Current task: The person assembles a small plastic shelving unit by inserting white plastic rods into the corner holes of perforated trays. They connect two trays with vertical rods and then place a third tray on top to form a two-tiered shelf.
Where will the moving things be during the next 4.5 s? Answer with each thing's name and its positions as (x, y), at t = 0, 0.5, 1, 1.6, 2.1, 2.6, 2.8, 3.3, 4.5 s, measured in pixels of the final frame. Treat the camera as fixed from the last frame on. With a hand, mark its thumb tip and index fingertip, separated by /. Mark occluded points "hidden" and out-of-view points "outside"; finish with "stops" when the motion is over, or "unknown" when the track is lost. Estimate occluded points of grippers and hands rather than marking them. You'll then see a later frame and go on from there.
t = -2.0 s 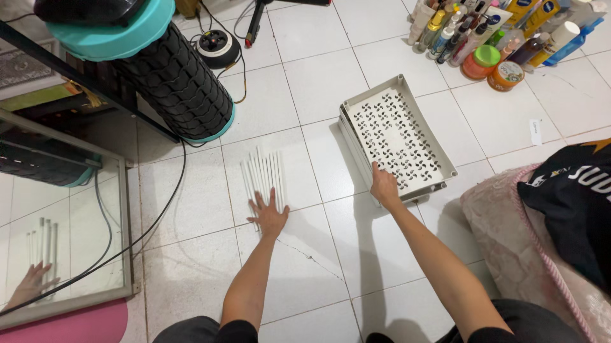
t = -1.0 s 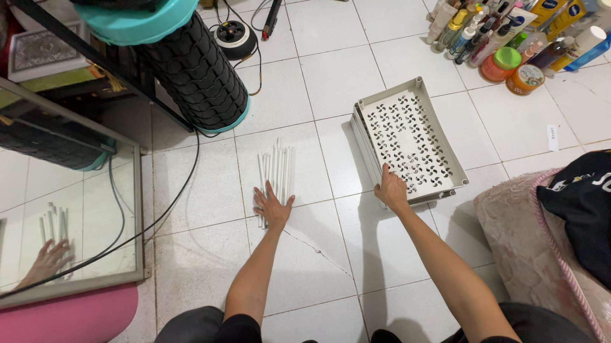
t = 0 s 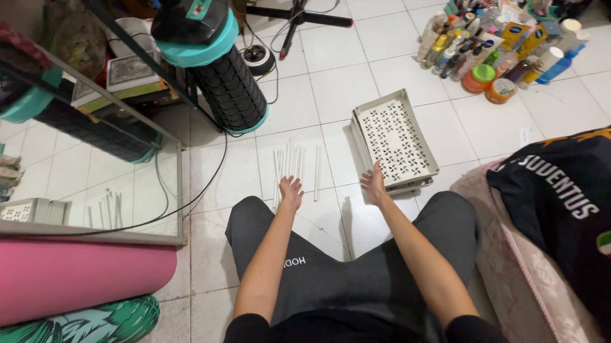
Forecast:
bunch of white plastic rods: (289, 170) (289, 170) (289, 170) (289, 170) (289, 170) (289, 170) (289, 170) (296, 177) (267, 192)
left hand: (284, 178)/(292, 177) (337, 163)/(346, 163) (409, 120)/(426, 122) (438, 78)/(463, 80) (343, 110)/(366, 106) (275, 165)/(292, 161) (300, 163)/(298, 165) (290, 193)/(274, 174) (265, 211)/(252, 201)
right hand: (381, 162)/(370, 172) (445, 165)/(428, 171) (559, 152)/(523, 146) outside/(600, 111) (490, 114)/(461, 114) (362, 152)/(354, 157) (333, 181)/(339, 176) (306, 194)/(313, 176) (282, 206)/(282, 193)

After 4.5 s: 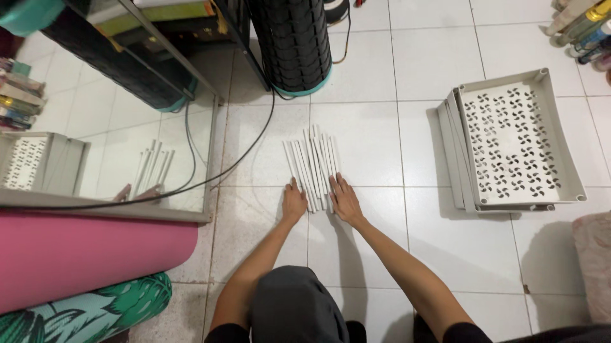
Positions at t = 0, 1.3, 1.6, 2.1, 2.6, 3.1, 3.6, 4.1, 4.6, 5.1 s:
perforated plastic tray: (516, 141) (516, 141) (516, 141) (516, 141) (516, 140) (538, 124) (426, 138) (429, 124) (407, 135) (431, 143)
left hand: (305, 193)/(291, 178) (306, 202)/(300, 184) (306, 202)/(292, 184) (297, 187)/(282, 162) (387, 155)/(378, 143) (401, 164)/(392, 159) (368, 148)/(358, 131) (357, 138)/(347, 134) (375, 142)/(362, 139) (381, 158)/(371, 146)
right hand: (330, 193)/(332, 176) (335, 197)/(342, 184) (321, 195)/(329, 179) (369, 172)/(378, 153) (478, 171)/(489, 170) (499, 168)/(508, 163) (498, 185)/(484, 176) (374, 174)/(367, 150) (384, 187)/(376, 174) (462, 120)/(452, 105)

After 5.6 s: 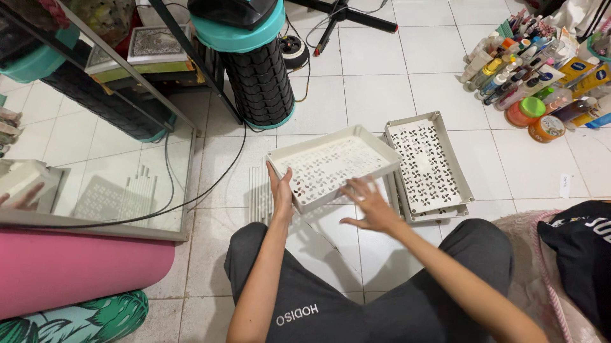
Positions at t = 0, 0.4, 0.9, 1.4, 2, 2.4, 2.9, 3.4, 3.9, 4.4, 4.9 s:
perforated plastic tray: (332, 167) (333, 146) (351, 183) (344, 173) (342, 149) (346, 180) (345, 193) stops
white plastic rod: hidden hidden hidden hidden hidden hidden hidden hidden hidden (281, 203) (334, 151)
left hand: (289, 168)/(269, 160) (289, 162)/(283, 157) (326, 188)/(322, 195) (322, 192)/(316, 188) (311, 174)/(311, 173) (301, 192)/(294, 186) (311, 218)/(302, 199) (309, 215)/(296, 198) (262, 191)/(256, 177) (237, 208)/(232, 197) (285, 207)/(285, 191)
right hand: (344, 219)/(346, 187) (346, 181)/(357, 164) (380, 159)/(385, 155) (362, 204)/(369, 197) (372, 193)/(383, 174) (381, 201)/(376, 193) (375, 227)/(367, 212) (356, 218)/(350, 205) (286, 213)/(280, 208) (281, 206)/(284, 199) (324, 162)/(323, 161)

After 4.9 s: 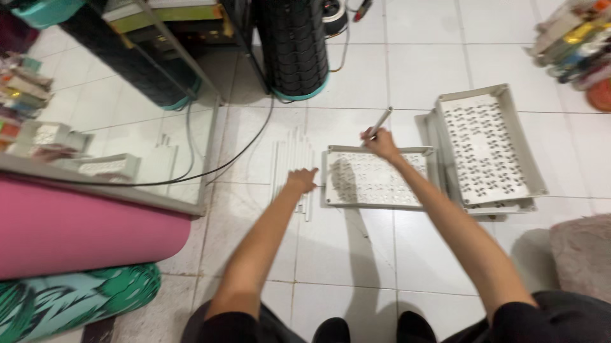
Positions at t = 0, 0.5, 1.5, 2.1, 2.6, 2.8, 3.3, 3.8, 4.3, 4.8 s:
perforated plastic tray: (378, 177) (372, 171) (371, 165) (365, 152) (377, 138) (377, 144) (375, 143) (379, 145) (369, 132) (369, 132)
white plastic rod: (378, 125) (467, 131) (449, 141) (434, 156) (429, 170) (433, 175) (447, 168) (426, 180) (414, 164) (411, 168)
white plastic rod: hidden hidden hidden hidden hidden hidden hidden hidden (296, 168) (322, 138)
left hand: (315, 185)/(316, 167) (342, 197)/(346, 197) (354, 195)/(363, 191) (392, 206)/(398, 195) (367, 199)/(371, 193) (379, 202)/(385, 194) (375, 199)/(379, 198) (359, 188)/(353, 173) (307, 191)/(296, 179) (324, 171)/(321, 158)
right hand: (364, 137)/(363, 136) (448, 139)/(451, 139) (439, 147)/(438, 145) (431, 157)/(431, 155) (421, 174)/(422, 172) (412, 179)/(420, 164) (423, 146)/(437, 128) (429, 181)/(431, 182) (413, 163)/(415, 162) (410, 190)/(419, 190)

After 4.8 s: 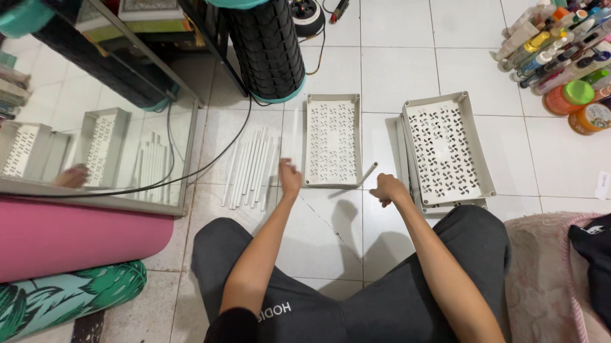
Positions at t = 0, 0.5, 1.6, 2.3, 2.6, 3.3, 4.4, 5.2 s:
perforated plastic tray: (333, 140) (333, 140) (339, 128) (323, 160) (342, 173) (335, 176) (329, 178) (313, 156)
white plastic rod: (368, 173) (368, 173) (379, 160) (379, 193) (375, 215) (372, 212) (388, 203) (379, 182)
white plastic rod: (292, 141) (380, 138) (407, 142) (433, 135) (413, 130) (364, 126) (350, 122) (371, 190)
left hand: (294, 173)/(291, 160) (353, 168)/(355, 163) (307, 163)/(312, 157) (312, 135)/(291, 105) (317, 146)/(298, 124) (308, 153)/(298, 132) (312, 162)/(290, 144) (325, 172)/(308, 168)
right hand: (372, 192)/(381, 191) (360, 152)/(376, 138) (395, 145)/(398, 144) (432, 138)/(425, 136) (398, 134)/(396, 127) (346, 131)/(348, 127) (322, 127)/(331, 130) (363, 202)/(361, 185)

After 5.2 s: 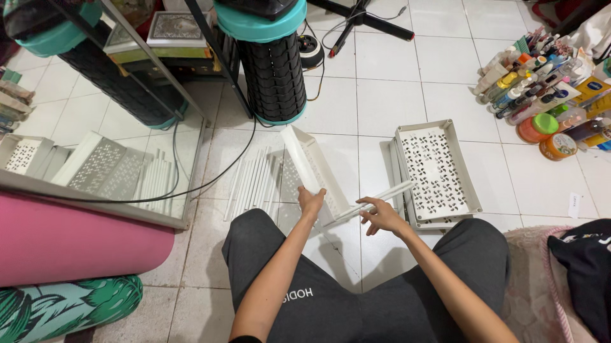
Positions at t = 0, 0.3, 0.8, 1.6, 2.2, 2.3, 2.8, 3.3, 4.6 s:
perforated plastic tray: (314, 174) (335, 178) (339, 184) (338, 182) (331, 186) (331, 186) (331, 186) (335, 187) (342, 170)
white plastic rod: (374, 198) (410, 160) (395, 136) (376, 131) (381, 141) (381, 141) (381, 141) (381, 141) (385, 116)
white plastic rod: (368, 205) (380, 166) (403, 143) (400, 153) (396, 192) (396, 192) (396, 192) (396, 192) (414, 158)
white plastic rod: hidden hidden hidden hidden (274, 186) (272, 188) (272, 188) (335, 188) (324, 187)
left hand: (325, 189)/(309, 186) (338, 188)/(324, 190) (308, 173)/(286, 196) (318, 197)/(288, 203) (247, 202)/(235, 198) (239, 205)/(227, 200) (254, 196)/(244, 193) (300, 206)/(289, 208) (312, 193)/(312, 198)
right hand: (363, 214)/(360, 199) (342, 225)/(353, 197) (390, 209)/(391, 188) (357, 201)/(355, 193) (276, 217)/(265, 209) (265, 223)/(260, 217) (293, 180)/(285, 171) (342, 177)/(342, 175) (327, 182)/(327, 182)

